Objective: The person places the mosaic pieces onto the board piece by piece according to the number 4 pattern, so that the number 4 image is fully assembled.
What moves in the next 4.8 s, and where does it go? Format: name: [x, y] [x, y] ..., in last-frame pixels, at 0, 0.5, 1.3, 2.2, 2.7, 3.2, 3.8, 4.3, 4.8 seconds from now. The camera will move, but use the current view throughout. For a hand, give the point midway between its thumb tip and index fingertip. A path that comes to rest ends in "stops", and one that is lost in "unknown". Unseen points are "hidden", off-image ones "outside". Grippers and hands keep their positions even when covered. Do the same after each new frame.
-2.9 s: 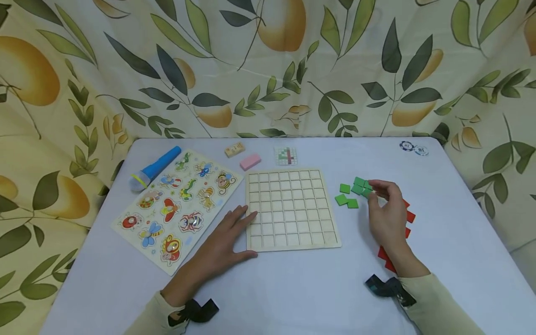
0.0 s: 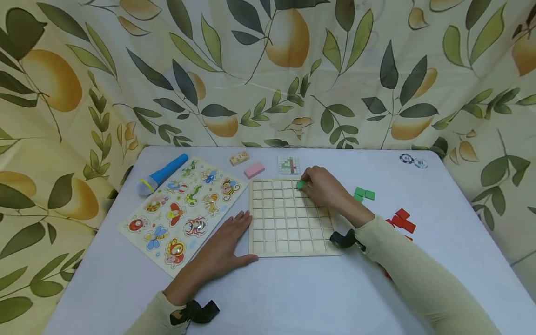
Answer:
right hand: [311, 184] [307, 183] [321, 175] [378, 188] [375, 196] [373, 199] stops

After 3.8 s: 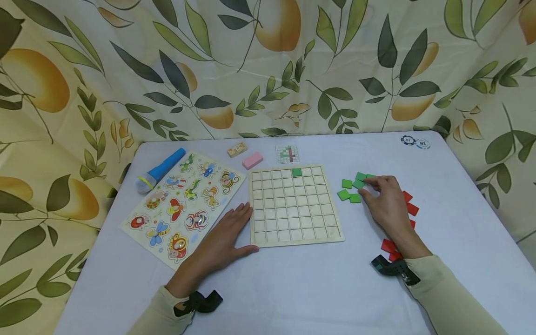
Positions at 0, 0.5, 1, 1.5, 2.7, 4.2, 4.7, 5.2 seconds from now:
dark green square tile: [358, 184] [359, 184] [358, 185] [354, 187] [287, 183] stops
right hand: [372, 187] [373, 186] [372, 187] [364, 188] [299, 182] [348, 190] stops

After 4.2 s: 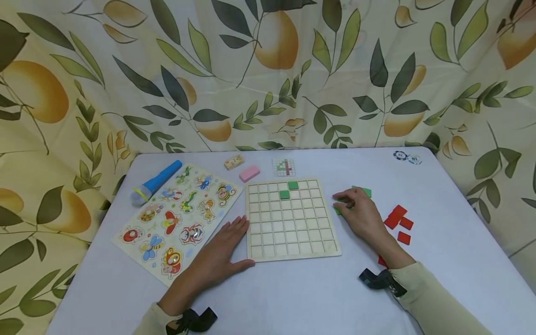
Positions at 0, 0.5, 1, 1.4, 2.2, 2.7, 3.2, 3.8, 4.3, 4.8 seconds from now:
light green square tile: [338, 209] [339, 207] [337, 205] [336, 205] [322, 204] [285, 203] [274, 203] stops
right hand: [343, 202] [344, 205] [344, 206] [344, 206] [329, 206] [294, 204] [281, 205] [298, 194] [366, 192] [360, 204]

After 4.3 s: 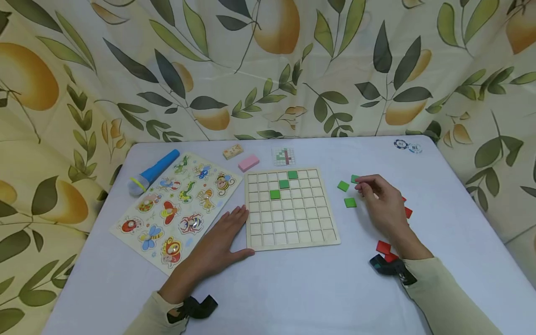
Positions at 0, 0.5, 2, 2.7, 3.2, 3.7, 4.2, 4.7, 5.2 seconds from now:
light green square tile: [350, 202] [350, 202] [341, 199] [276, 205] [266, 204] stops
right hand: [367, 182] [360, 195] [349, 201] [286, 207] [274, 206] [273, 207] [272, 207] [329, 174] [392, 157]

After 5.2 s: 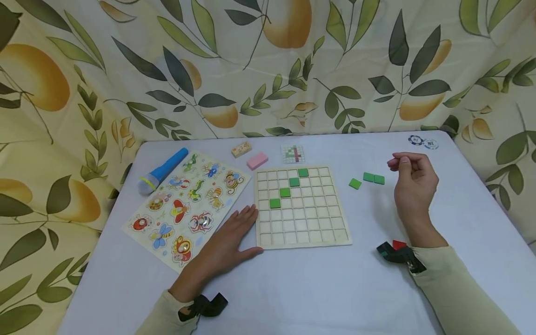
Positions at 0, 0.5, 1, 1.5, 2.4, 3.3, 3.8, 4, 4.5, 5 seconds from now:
dark green square tile: [379, 180] [379, 180] [379, 180] [380, 179] [381, 177] [330, 185] [281, 213] [276, 214] stops
right hand: [408, 154] [399, 164] [392, 173] [389, 180] [390, 178] [338, 189] [289, 216] [285, 217] stops

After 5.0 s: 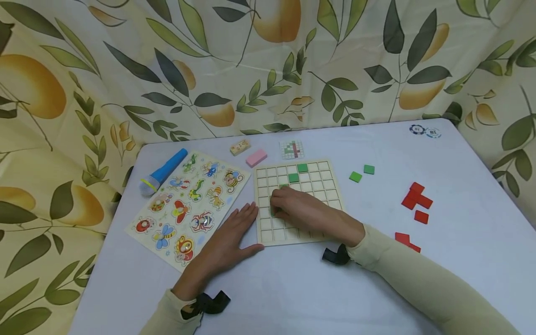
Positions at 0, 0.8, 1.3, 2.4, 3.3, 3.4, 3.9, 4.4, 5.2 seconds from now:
light green square tile: [355, 177] [355, 177] [355, 177] [355, 177] [315, 195] [308, 198] [289, 207] stops
right hand: [284, 215] [367, 169] [371, 177] [370, 179] [330, 195] [322, 197] [303, 205] [298, 209] [303, 201]

